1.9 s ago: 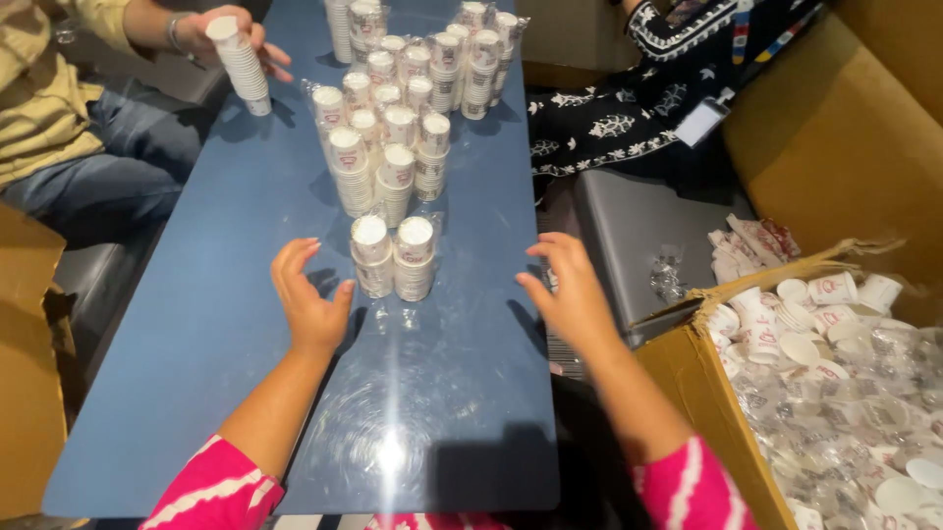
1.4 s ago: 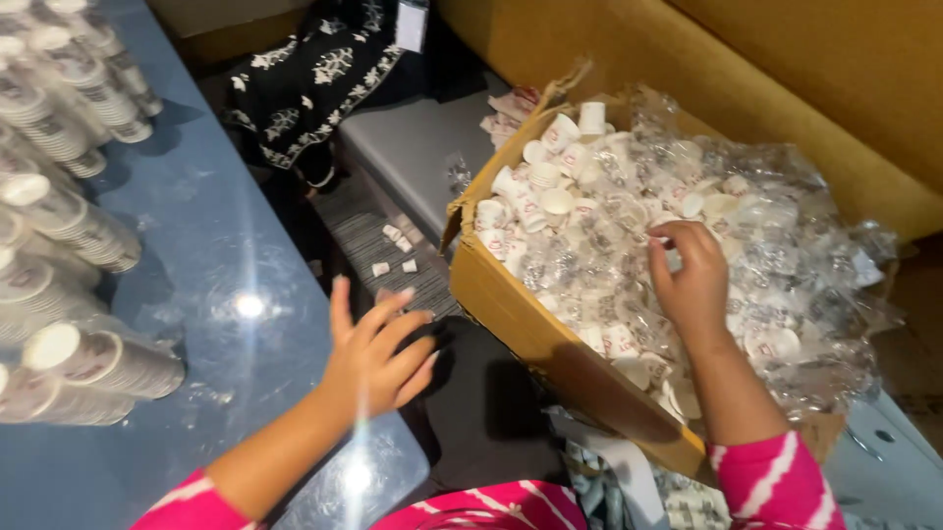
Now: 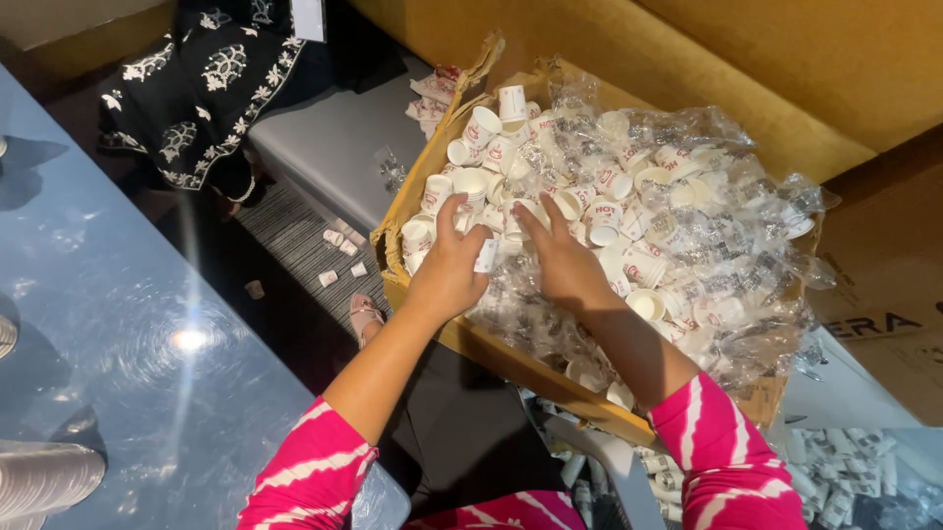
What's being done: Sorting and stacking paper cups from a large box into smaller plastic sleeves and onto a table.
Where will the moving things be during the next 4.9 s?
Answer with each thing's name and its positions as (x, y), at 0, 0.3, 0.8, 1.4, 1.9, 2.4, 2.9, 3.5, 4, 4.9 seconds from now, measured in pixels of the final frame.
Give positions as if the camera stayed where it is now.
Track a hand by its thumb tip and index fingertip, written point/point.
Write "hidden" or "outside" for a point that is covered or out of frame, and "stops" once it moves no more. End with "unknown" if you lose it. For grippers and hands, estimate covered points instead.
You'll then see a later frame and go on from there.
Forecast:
tall stack of white paper cups: (480, 253) (483, 250) (507, 249) (498, 255) (499, 255) (513, 265) (522, 270) stops
left hand: (478, 273)/(489, 236) (473, 279)/(486, 245) (512, 277)/(496, 212) (514, 276)/(488, 222) (521, 273)/(482, 212) (528, 288)/(504, 237) (530, 299)/(511, 224) (525, 297)/(526, 246) (528, 302)/(512, 228) (528, 301)/(525, 246)
right hand: (549, 264)/(517, 207) (533, 258)/(521, 221) (518, 271)/(514, 255) (597, 229)/(615, 184) (522, 268)/(520, 237) (597, 236)/(596, 223) (574, 257)/(606, 225) (597, 298)/(607, 276) (553, 264)/(562, 219) (609, 244)/(610, 224)

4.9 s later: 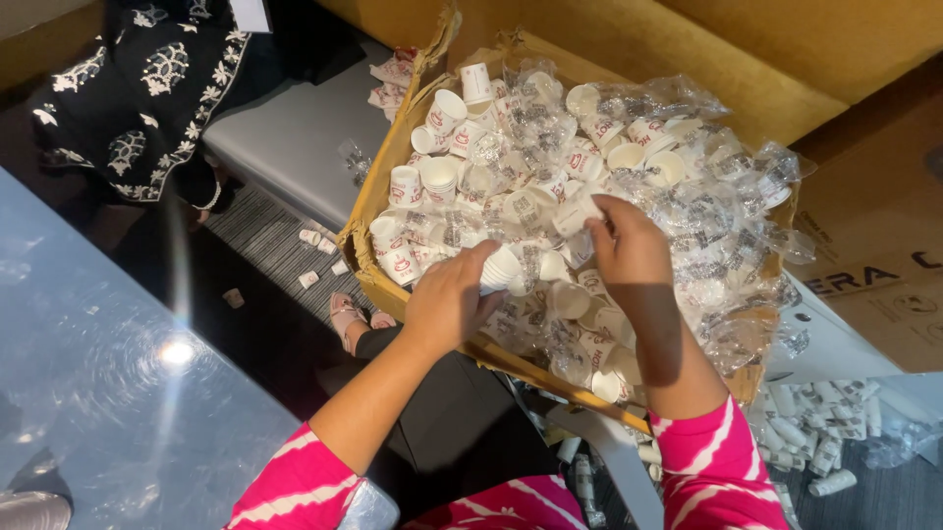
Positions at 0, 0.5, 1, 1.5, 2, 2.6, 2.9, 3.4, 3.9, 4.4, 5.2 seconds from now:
left hand: (500, 298)/(491, 242) (504, 299)/(504, 243) (503, 299)/(503, 243) (501, 304)/(487, 229) (504, 302)/(505, 245) (501, 298)/(495, 235) (501, 296)/(495, 234) (498, 306)/(503, 247) (500, 307)/(490, 225) (497, 322)/(506, 232) (501, 316)/(509, 237)
right hand: (579, 233)/(579, 212) (545, 248)/(535, 229) (569, 249)/(587, 221) (550, 260)/(528, 224) (559, 245)/(545, 211) (503, 282)/(514, 206) (563, 235)/(619, 166) (601, 250)/(606, 234) (558, 254)/(560, 207) (521, 298)/(504, 261) (535, 278)/(529, 260)

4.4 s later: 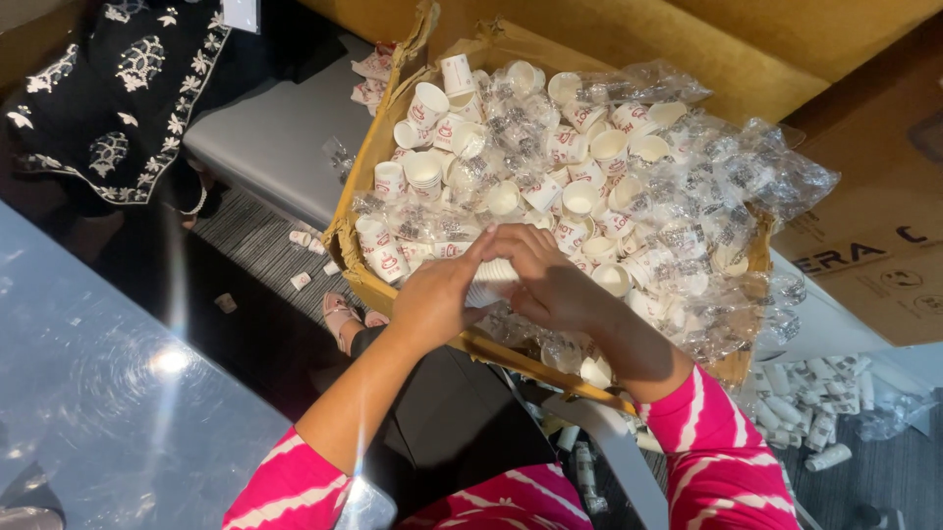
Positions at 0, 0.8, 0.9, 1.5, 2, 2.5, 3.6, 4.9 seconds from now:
tall stack of white paper cups: (491, 277) (494, 268) (497, 266) (496, 264) (496, 272) (502, 267) (499, 276) (500, 258)
left hand: (486, 315)/(490, 224) (489, 309)/(494, 230) (492, 304)/(498, 239) (493, 300)/(495, 234) (495, 303)/(502, 236) (489, 308)/(500, 236) (482, 309)/(488, 249) (484, 303)/(482, 239)
right hand: (509, 291)/(489, 253) (521, 269)/(514, 252) (534, 265)/(530, 242) (595, 243)/(594, 234) (558, 240)/(556, 219) (553, 250)/(546, 233) (518, 259)/(506, 239) (554, 259)/(542, 242)

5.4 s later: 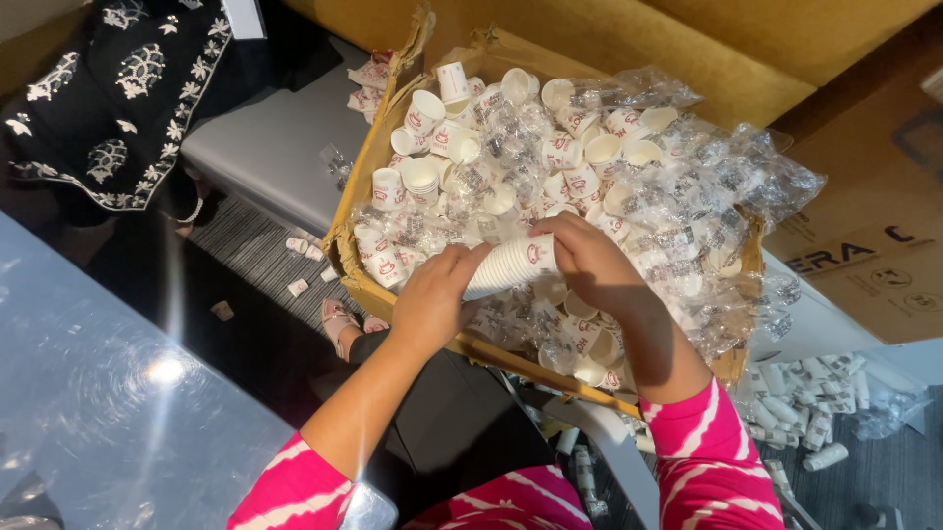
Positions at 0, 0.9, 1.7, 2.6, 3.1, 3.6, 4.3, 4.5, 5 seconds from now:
tall stack of white paper cups: (505, 265) (496, 252) (557, 202) (613, 199) (591, 206) (559, 232) (546, 252) (530, 259) (514, 271)
clear printed plastic sleeve: hidden (429, 226) (436, 241) (481, 281) (454, 346) (468, 338) (474, 308) (463, 301) (476, 311)
left hand: (483, 305)/(488, 246) (489, 306)/(467, 231) (426, 250)/(414, 223) (449, 276)/(451, 230) (445, 300)/(467, 278) (455, 315)/(458, 303) (494, 327)/(463, 246) (486, 326)/(458, 236) (500, 329)/(474, 246)
right hand: (555, 243)/(539, 229) (545, 229)/(539, 215) (530, 242)/(616, 160) (595, 242)/(701, 156) (605, 238)/(639, 143) (538, 286)/(644, 176) (515, 322)/(633, 233) (518, 326)/(616, 241) (499, 330)/(575, 267)

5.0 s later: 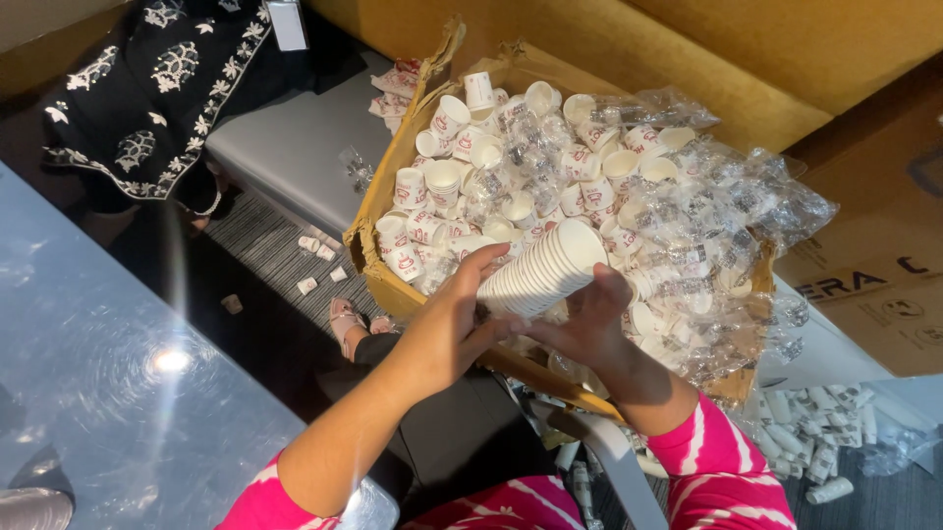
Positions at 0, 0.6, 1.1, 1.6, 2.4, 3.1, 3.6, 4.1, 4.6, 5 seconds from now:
sleeved stack of paper cups: (29, 509) (29, 509) (29, 509) (29, 509) (29, 509) (29, 509) (29, 509) (29, 509) (29, 509) (138, 381)
tall stack of white paper cups: (538, 272) (492, 289) (503, 329) (467, 325) (469, 395) (484, 379) (318, 444) (152, 478) (89, 426) outside
clear printed plastic sleeve: (498, 309) (493, 314) (508, 356) (467, 337) (467, 380) (484, 379) (322, 449) (152, 478) (88, 420) outside
left hand: (522, 327)/(501, 245) (505, 307)/(473, 233) (492, 296)/(491, 256) (480, 311)/(493, 286) (430, 256)/(421, 233) (485, 306)/(478, 296) (251, 346)/(242, 339) (197, 460)/(110, 453) outside outside
right hand: (518, 330)/(600, 271) (492, 330)/(501, 298) (519, 310)/(523, 296) (519, 300)/(531, 269) (471, 379)/(476, 314) (504, 293)/(505, 270) (276, 354)/(265, 338) (162, 379)/(150, 393) (158, 441)/(138, 395) (80, 474)/(60, 422)

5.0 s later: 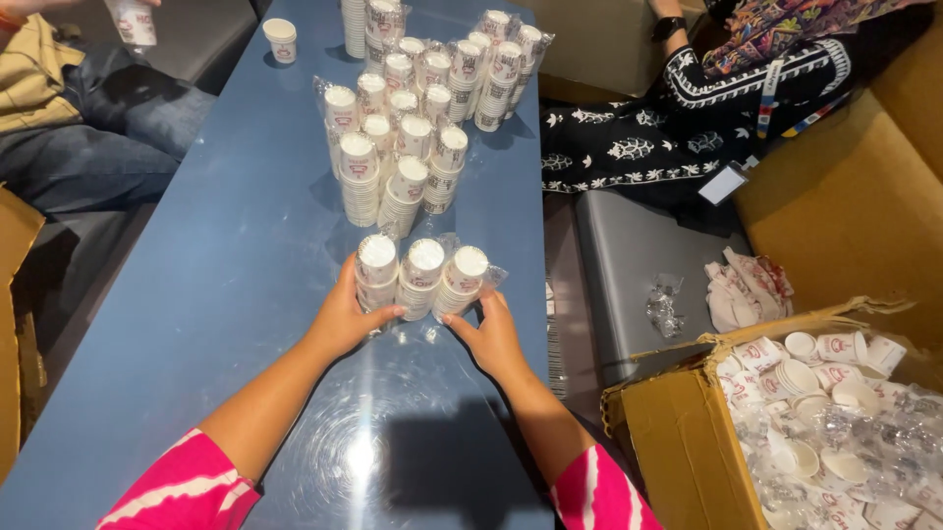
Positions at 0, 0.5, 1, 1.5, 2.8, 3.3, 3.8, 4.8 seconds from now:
sleeved stack of paper cups: (377, 274) (377, 289) (397, 297) (390, 305) (404, 300) hidden hidden hidden
sleeved stack of paper cups: (421, 278) (420, 301) (436, 325) (438, 331) (443, 317) (443, 317) hidden hidden
tall stack of white paper cups: (461, 283) (459, 286) (447, 276) (432, 276) (489, 298) (489, 298) hidden hidden
clear printed plastic sleeve: (464, 283) (462, 286) (448, 276) (432, 276) (489, 298) (489, 298) hidden hidden
short stack of white paper cups: hidden hidden hidden hidden hidden (833, 462) (825, 495) (819, 487)
left hand: (404, 312)/(377, 246) (402, 325)/(393, 265) (417, 348)/(393, 255) (411, 347)/(407, 287) (431, 419)/(435, 400) (838, 491)/(851, 421) (826, 521)/(853, 463) (823, 525)/(833, 443)
right hand: (445, 318)/(465, 285) (445, 324)/(454, 295) (446, 318)/(460, 284) (445, 328)/(450, 282) (830, 425)/(825, 402) (818, 490)/(822, 471) outside/(870, 527) outside/(872, 511)

